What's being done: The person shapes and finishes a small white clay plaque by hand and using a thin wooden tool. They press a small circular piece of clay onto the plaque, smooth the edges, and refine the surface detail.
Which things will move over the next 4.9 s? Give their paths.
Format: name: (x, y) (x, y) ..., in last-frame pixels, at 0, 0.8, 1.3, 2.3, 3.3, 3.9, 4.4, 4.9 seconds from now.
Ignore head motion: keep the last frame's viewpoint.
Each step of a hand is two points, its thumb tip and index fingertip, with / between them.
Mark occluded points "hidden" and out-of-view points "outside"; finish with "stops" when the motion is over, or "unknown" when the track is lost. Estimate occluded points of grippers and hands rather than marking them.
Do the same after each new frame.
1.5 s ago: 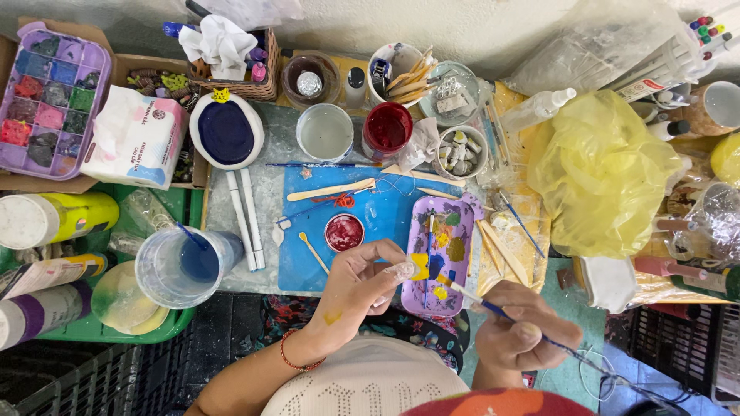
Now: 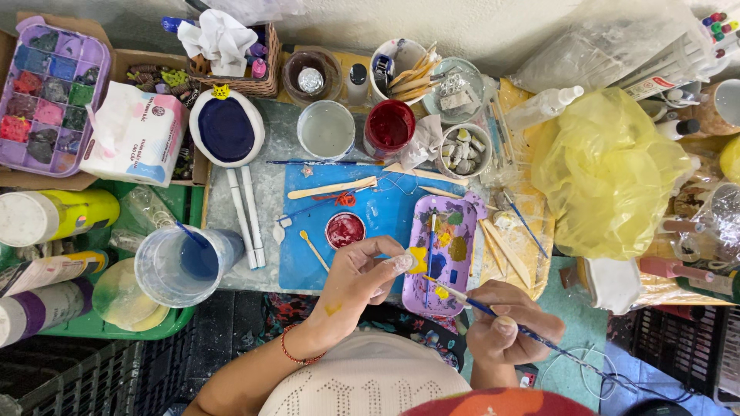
small yellow-painted clay piece: (417, 260) (379, 273) (336, 262) (332, 230) (328, 225) (332, 219) (324, 221) (315, 227)
long speckled blue paintbrush: (532, 335) (523, 271) (443, 246) hidden hidden hidden hidden hidden
left hand: (402, 262)/(402, 268) (366, 281)/(369, 278) (327, 275)/(326, 267) (322, 266)/(319, 241) (317, 245)/(313, 224) (319, 248)/(300, 223) (312, 247)/(308, 227) (304, 235)/(306, 223)
right hand: (506, 323)/(517, 306) (529, 272)/(512, 260) (466, 254)/(451, 242) (188, 294)/(169, 284) (174, 278)/(163, 271) (167, 290)/(163, 284) (171, 288)/(168, 282) (177, 299)/(160, 290)

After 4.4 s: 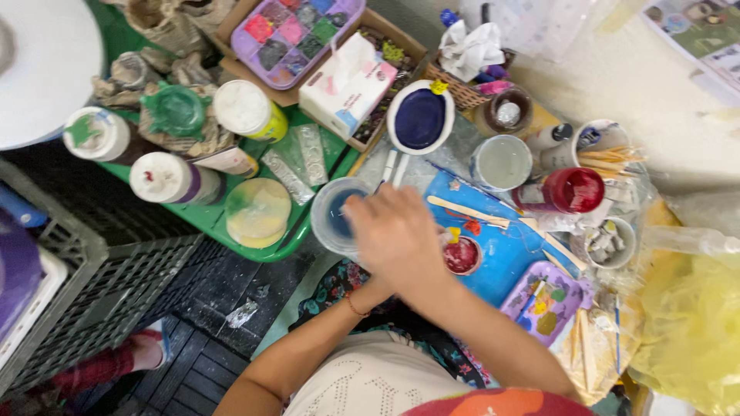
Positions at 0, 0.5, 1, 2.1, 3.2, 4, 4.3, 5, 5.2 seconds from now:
small yellow-painted clay piece: (452, 233) (456, 236) (449, 240) (463, 251) (254, 114) (240, 107) (246, 121) stops
left hand: (432, 249)/(434, 230) (451, 238)/(452, 229) (439, 246)/(443, 240) (448, 261)/(451, 250) (425, 269)/(431, 244) (418, 262)/(420, 242) (419, 253)/(414, 262) (418, 259)/(416, 264) (412, 252)/(427, 255)
right hand: (351, 224)/(355, 218) (352, 235)/(352, 222) (487, 251)/(497, 246) (476, 259)/(480, 250) (250, 103)/(265, 97) (225, 82)/(235, 77) (219, 105)/(224, 94) (227, 130)/(225, 113) (327, 100)/(322, 98)

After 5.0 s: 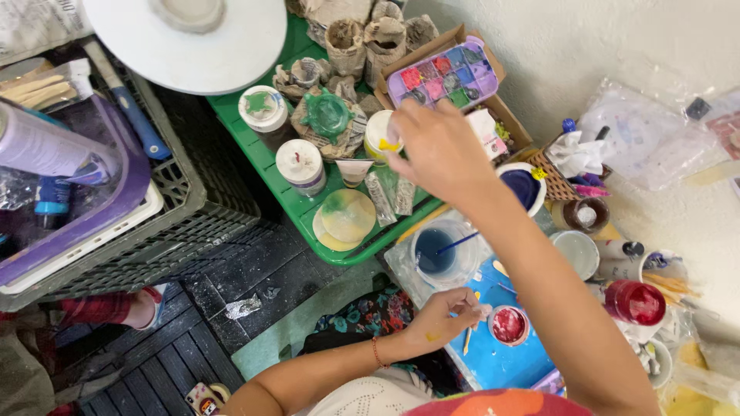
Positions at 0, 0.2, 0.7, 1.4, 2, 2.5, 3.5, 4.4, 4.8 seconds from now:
small white clay plaque: (485, 276) (485, 276) (485, 276) (487, 275) (525, 347) (535, 360) (505, 343) hidden hidden
left hand: (481, 314)/(475, 318) (479, 306)/(491, 313) (483, 316)/(468, 306) (484, 318)/(479, 291) (515, 347)/(530, 341) (525, 365)/(537, 360) (502, 354)/(503, 339) (533, 388)/(553, 379) (537, 391)/(557, 384)
right hand: (391, 149)/(401, 137) (502, 159)/(499, 156) (519, 310)/(526, 302) (494, 290)/(501, 271) (531, 356)/(552, 341) (553, 372)/(569, 370) (579, 368)/(575, 365) outside outside

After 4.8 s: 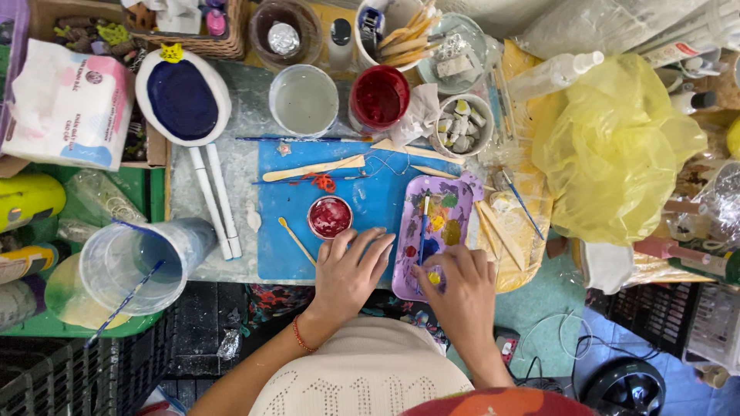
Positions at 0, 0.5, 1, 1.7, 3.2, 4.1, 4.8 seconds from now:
short thin blue paintbrush: (422, 238) (421, 238) (429, 264) (437, 269) (469, 242) (428, 245) (417, 248)
left hand: (386, 253)/(390, 234) (393, 259)/(400, 242) (424, 268)/(424, 247) (423, 277)/(429, 259) (372, 269)/(367, 253) (315, 272)/(296, 277) (282, 278)/(272, 269)
right hand: (418, 268)/(430, 265) (420, 261)/(432, 259) (438, 298)/(443, 290) (477, 279)/(469, 278) (490, 268)/(502, 275) (428, 251)/(433, 248) (233, 266)/(215, 243)

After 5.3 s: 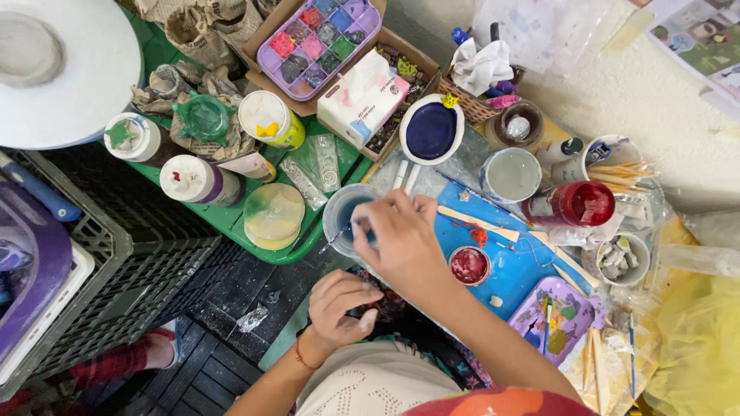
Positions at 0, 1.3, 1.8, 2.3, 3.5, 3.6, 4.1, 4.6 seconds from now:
long speckled blue paintbrush: (336, 237) (361, 234) (378, 214) (395, 193) stops
short thin blue paintbrush: (546, 333) (546, 333) (546, 333) (546, 333) (613, 373) (602, 373) (595, 380) (587, 373)
left hand: (379, 304)/(374, 290) (402, 295)/(394, 294) (415, 293)/(406, 285) (426, 277)/(437, 248) (519, 399)/(549, 336) (520, 398)/(551, 336) (524, 401)/(553, 334) (511, 326)/(541, 304)
right hand: (356, 230)/(360, 218) (369, 241)/(365, 224) (394, 270)/(388, 243) (492, 303)/(506, 283) (623, 391)/(641, 401) (614, 394)/(632, 404) (625, 414)/(622, 407) (612, 406)/(607, 404)

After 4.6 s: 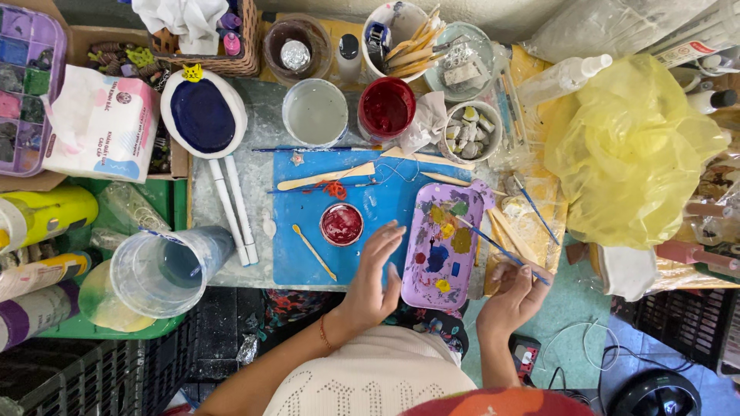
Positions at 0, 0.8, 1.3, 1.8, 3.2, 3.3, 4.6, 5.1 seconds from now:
short thin blue paintbrush: (501, 248) (496, 247) (493, 244) (481, 251) (453, 255) stops
small white clay plaque: (392, 242) (402, 246) (403, 249) (403, 269) (396, 273) (395, 273) (362, 209) (362, 209)
small round lid with red paint: (341, 224) (341, 224) (341, 224) (341, 224) (341, 224) (341, 224) (341, 224) (359, 243)
left hand: (397, 266)/(400, 237) (399, 259)/(394, 219) (394, 255)/(400, 212) (396, 282)/(384, 204) (389, 282)/(351, 235) (389, 283)/(351, 236) (345, 254)/(292, 212) (357, 279)/(312, 218)
right hand: (529, 268)/(525, 268) (522, 268)/(523, 268) (514, 268)/(518, 271) (493, 270)/(515, 274) (392, 285)/(399, 260) (392, 285)/(399, 260) (368, 221)/(374, 191) (364, 264)/(364, 221)

